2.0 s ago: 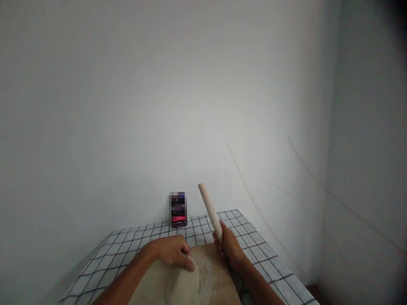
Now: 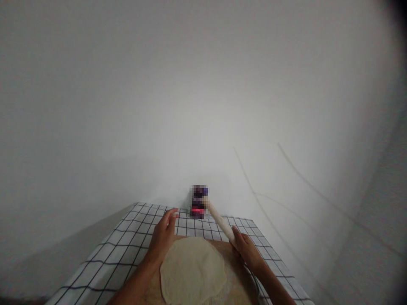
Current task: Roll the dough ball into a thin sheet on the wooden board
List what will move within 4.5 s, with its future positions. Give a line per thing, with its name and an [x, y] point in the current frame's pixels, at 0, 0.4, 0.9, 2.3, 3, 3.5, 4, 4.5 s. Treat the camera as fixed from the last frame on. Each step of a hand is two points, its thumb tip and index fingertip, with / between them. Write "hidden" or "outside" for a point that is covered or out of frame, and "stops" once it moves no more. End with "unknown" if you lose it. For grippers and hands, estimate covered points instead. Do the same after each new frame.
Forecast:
wooden rolling pin: [222, 224] [204, 271] [203, 262] [209, 264] [211, 275] [210, 262] [213, 289] [205, 281]
left hand: [174, 213]/[178, 211] [193, 222]/[197, 222] [188, 246]/[192, 234] [191, 248]/[195, 236] [195, 261]/[198, 246] [196, 242]/[195, 231] [201, 288]/[202, 260] [192, 271]/[191, 254]
right hand: [230, 226]/[235, 249] [224, 260]/[240, 285] [222, 242]/[221, 249] [219, 242]/[213, 240] [225, 261]/[218, 258] [219, 241]/[215, 241] [231, 288]/[225, 268] [222, 257]/[230, 280]

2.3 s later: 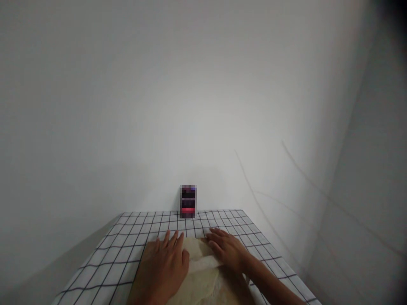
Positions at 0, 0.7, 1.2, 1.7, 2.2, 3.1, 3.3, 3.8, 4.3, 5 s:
wooden rolling pin: [200, 264] [202, 276] [202, 262] [205, 290] [196, 284] [196, 304] [196, 296] [196, 280] [195, 284] [202, 302]
left hand: [180, 253]/[185, 239] [185, 266]/[188, 248] [185, 245]/[184, 234] [192, 293]/[192, 263] [181, 278]/[180, 260] [177, 284]/[179, 259] [177, 284]/[177, 260] [176, 269]/[176, 251] [178, 271]/[178, 252] [188, 301]/[187, 268]
right hand: [209, 241]/[204, 239] [214, 259]/[210, 257] [209, 239]/[207, 239] [222, 285]/[216, 265] [211, 256]/[222, 277] outside/[215, 278] [214, 280]/[211, 265] [206, 247]/[204, 242] [208, 256]/[205, 249] [219, 282]/[214, 265]

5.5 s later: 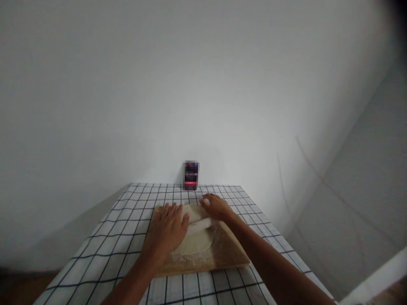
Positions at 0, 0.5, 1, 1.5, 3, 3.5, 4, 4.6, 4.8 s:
wooden rolling pin: [196, 226] [204, 244] [195, 223] [202, 230] [206, 228] [202, 226] [205, 229] [200, 225] [195, 219]
left hand: [186, 215]/[183, 207] [197, 243]/[196, 223] [186, 212]/[184, 205] [196, 225]/[190, 213] [199, 223]/[193, 212] [196, 224]/[191, 212] [196, 228]/[192, 218] [191, 218]/[188, 210] [187, 208]/[184, 203]
right hand: [200, 199]/[202, 198] [217, 230]/[214, 222] [199, 195]/[201, 195] [211, 212]/[209, 211] unknown

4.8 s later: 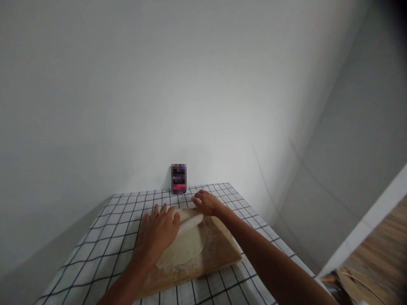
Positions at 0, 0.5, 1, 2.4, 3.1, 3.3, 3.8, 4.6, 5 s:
wooden rolling pin: [188, 225] [193, 228] [199, 240] [200, 238] [189, 234] [182, 235] [181, 224] [183, 246] [185, 235]
left hand: [177, 215]/[175, 209] [181, 221]/[177, 211] [190, 238]/[184, 222] [194, 239]/[188, 223] [177, 241]/[179, 233] [167, 230]/[169, 218] [164, 217]/[166, 208] [163, 237]/[169, 227] [168, 226]/[169, 215]
right hand: [193, 200]/[195, 204] [197, 207]/[194, 205] [212, 227]/[205, 218] [209, 229]/[206, 214] [202, 238]/[206, 235] [193, 236]/[193, 224] [194, 208]/[192, 207] [202, 248]/[200, 242] [201, 219]/[199, 220]

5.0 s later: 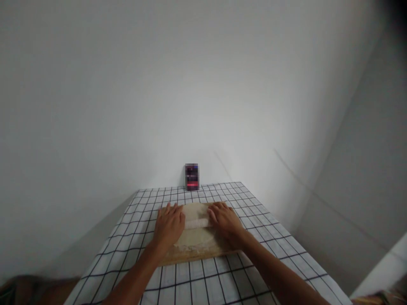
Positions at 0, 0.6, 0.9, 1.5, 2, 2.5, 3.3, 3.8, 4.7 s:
wooden rolling pin: [196, 224] [195, 221] [197, 225] [196, 217] [199, 224] [196, 217] [195, 215] [198, 219] [199, 217]
left hand: [181, 214]/[182, 207] [181, 212]/[182, 205] [182, 215]/[183, 207] [183, 212]/[183, 206] [187, 216]/[187, 207] [187, 213]/[187, 208] [187, 213]/[188, 210] [192, 215]/[189, 207] [191, 219]/[190, 211]
right hand: [209, 211]/[208, 213] [205, 208]/[202, 203] [209, 216]/[205, 211] [201, 202]/[200, 203] [208, 214]/[205, 209] [198, 202]/[197, 203] [199, 200]/[199, 203] [206, 205]/[203, 202] [210, 196]/[211, 201]

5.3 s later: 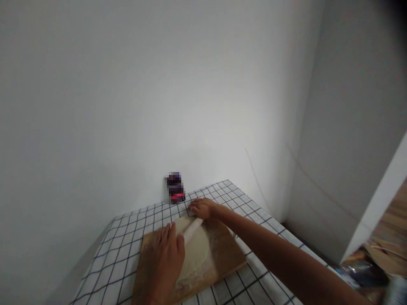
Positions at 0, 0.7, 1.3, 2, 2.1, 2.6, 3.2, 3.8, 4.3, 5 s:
wooden rolling pin: [189, 232] [188, 232] [194, 240] [192, 232] [194, 233] [197, 240] [195, 235] [204, 259] [197, 238] [197, 238]
left hand: [178, 238]/[178, 226] [181, 236]/[178, 227] [191, 248]/[184, 229] [186, 234]/[179, 224] [189, 235]/[181, 224] [192, 244]/[187, 229] [191, 236]/[184, 225] [195, 286]/[200, 252] [187, 239]/[189, 225] [187, 235]/[184, 224]

